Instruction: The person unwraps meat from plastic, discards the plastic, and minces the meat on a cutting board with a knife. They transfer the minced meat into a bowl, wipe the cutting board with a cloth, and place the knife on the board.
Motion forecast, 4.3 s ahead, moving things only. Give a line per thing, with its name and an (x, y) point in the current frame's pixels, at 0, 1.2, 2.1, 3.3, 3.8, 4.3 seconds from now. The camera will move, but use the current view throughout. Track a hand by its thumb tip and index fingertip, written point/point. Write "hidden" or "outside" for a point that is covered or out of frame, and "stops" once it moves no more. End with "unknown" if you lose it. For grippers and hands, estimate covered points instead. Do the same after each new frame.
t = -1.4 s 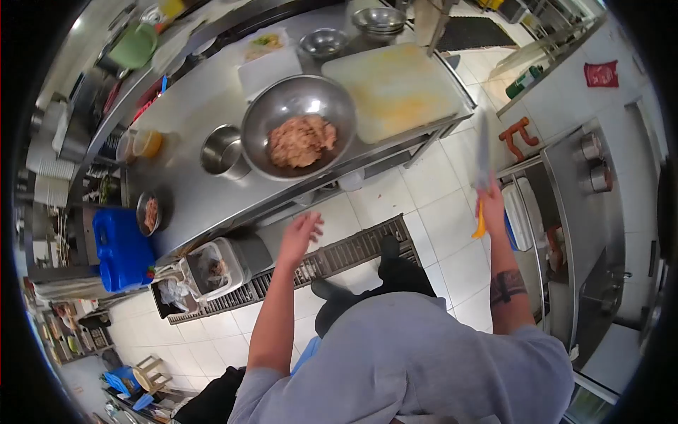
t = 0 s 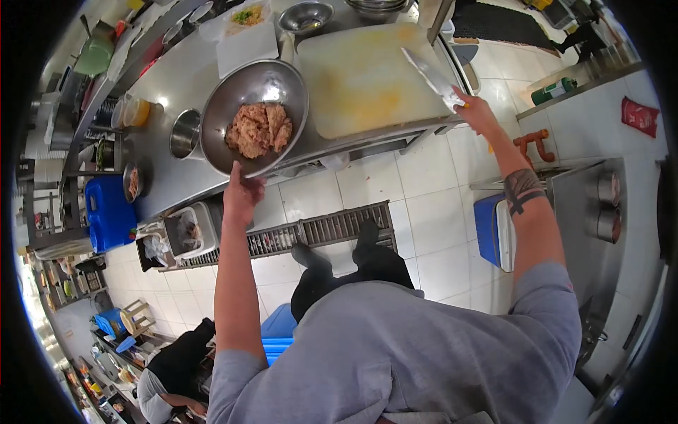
chef's knife with yellow handle: (440, 85) (435, 118) (423, 88) (493, 200) (475, 89) (495, 115)
gray swing lid of trash bin: hidden hidden hidden (479, 68) (466, 53) (455, 54)
left hand: (237, 163)/(253, 171) (238, 274)/(251, 289) (271, 288)/(286, 300) (305, 292)/(312, 307) (372, 231)/(375, 251) (395, 223)/(397, 243)
right hand: (457, 104)/(455, 83) (424, 131)/(432, 112) (414, 98)/(420, 80) (493, 207)/(492, 198) (480, 98)/(475, 89) (505, 132)/(498, 119)

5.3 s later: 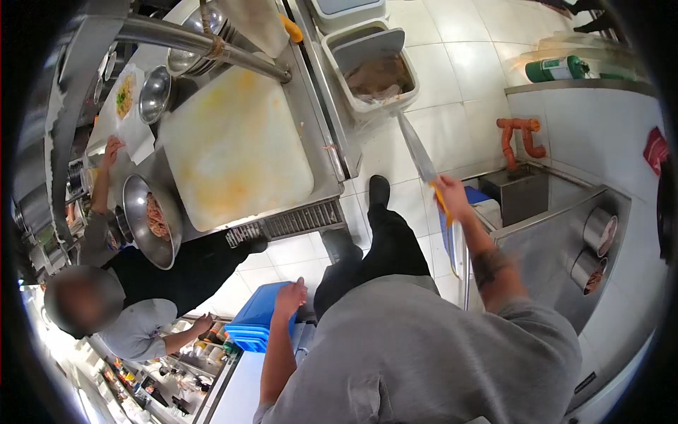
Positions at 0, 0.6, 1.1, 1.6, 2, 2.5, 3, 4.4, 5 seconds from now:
chef's knife with yellow handle: (426, 170) (396, 180) (411, 153) (393, 106) (391, 120) (385, 114) (398, 153) (420, 221) (346, 276)
clear plastic wrap: (381, 120) (377, 118) (377, 93) (370, 91) (369, 88) (368, 83) (373, 85) hidden hidden
left hand: (301, 276)/(306, 290) (293, 276)/(297, 289) (294, 276)/(300, 288) (294, 288)/(299, 298) (297, 295)/(303, 305) (295, 296)/(302, 305) (294, 300)/(299, 309) (295, 318)/(302, 322) (334, 348)/(336, 352)
right hand: (433, 173)/(430, 182) (403, 182)/(400, 189) (415, 156)/(411, 162) (400, 108)/(397, 112) (394, 124)/(392, 127) (390, 115)/(388, 119) (405, 165)/(401, 164) (420, 239)/(422, 244) (348, 289)/(347, 262)

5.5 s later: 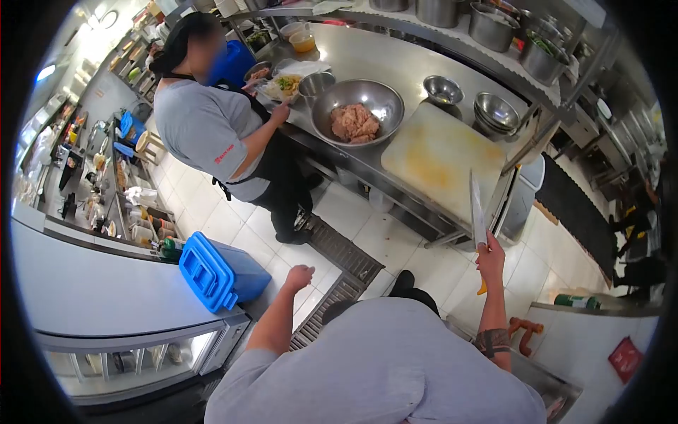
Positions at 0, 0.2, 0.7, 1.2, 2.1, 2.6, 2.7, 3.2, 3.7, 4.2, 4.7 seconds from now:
chef's knife with yellow handle: (479, 228) (482, 203) (475, 185) (472, 189) (420, 379) (440, 368) (442, 362) (470, 279) (462, 301) (366, 412) outside
left hand: (313, 266)/(312, 274) (336, 251)/(332, 257) (384, 147)/(381, 141) (409, 136)/(405, 126) (433, 287)/(445, 276) (417, 285)/(430, 275) (421, 282)/(433, 271) (425, 221)/(430, 216) (445, 225)/(447, 225) (436, 381)/(441, 383) outside
right hand: (481, 242)/(486, 230) (487, 222)/(491, 206) (480, 205)/(481, 191) (470, 215)/(474, 206) (403, 391)/(414, 388) (419, 384)/(429, 377) (421, 379)/(431, 372) (457, 300)/(475, 291) (447, 316)/(458, 309) (348, 411)/(356, 412) outside

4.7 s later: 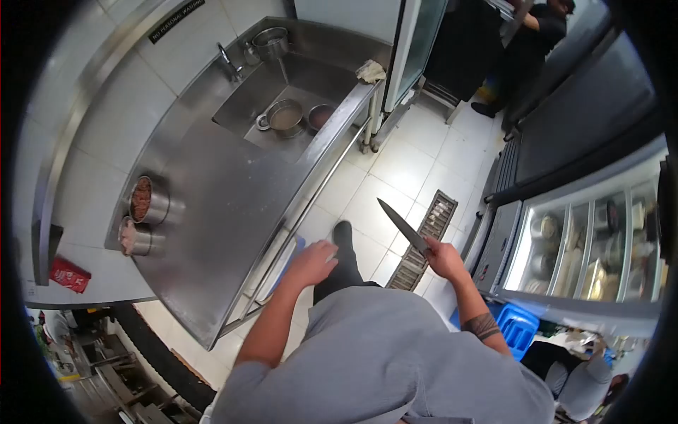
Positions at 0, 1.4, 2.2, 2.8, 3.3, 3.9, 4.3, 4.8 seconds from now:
chef's knife with yellow handle: (411, 235) (379, 169) outside (215, 416) (213, 398) outside outside outside
beige wiping cloth: (370, 71) (268, 309) outside outside outside outside outside outside
left hand: (335, 259)/(335, 246) (251, 299)/(261, 301) outside outside outside outside outside outside
right hand: (427, 249)/(425, 235) (392, 169)/(379, 165) outside/(275, 423) (219, 416)/(214, 414) (213, 398)/(210, 394) outside outside outside

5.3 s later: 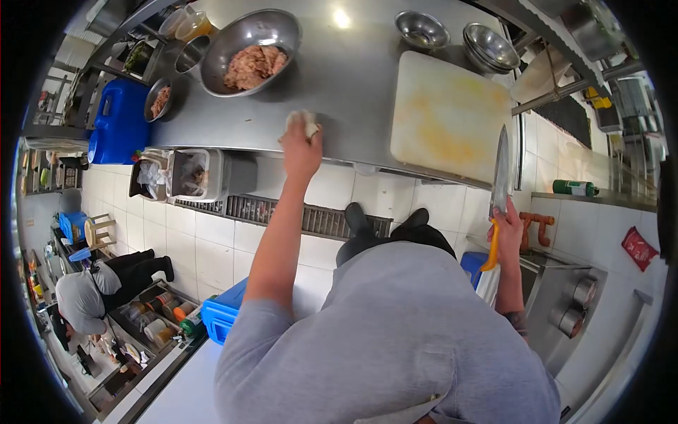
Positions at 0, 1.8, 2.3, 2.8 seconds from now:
chef's knife with yellow handle: (499, 198) (468, 201) (502, 227) (544, 297)
beige wiping cloth: (305, 123) (225, 148) (401, 170) (517, 218)
left hand: (312, 124)/(299, 114) (213, 154)/(214, 148) (405, 169)/(393, 168) (514, 221)/(513, 214)
right hand: (495, 208)/(505, 192) (465, 215)/(475, 198) (500, 240)/(507, 227) (537, 304)/(543, 298)

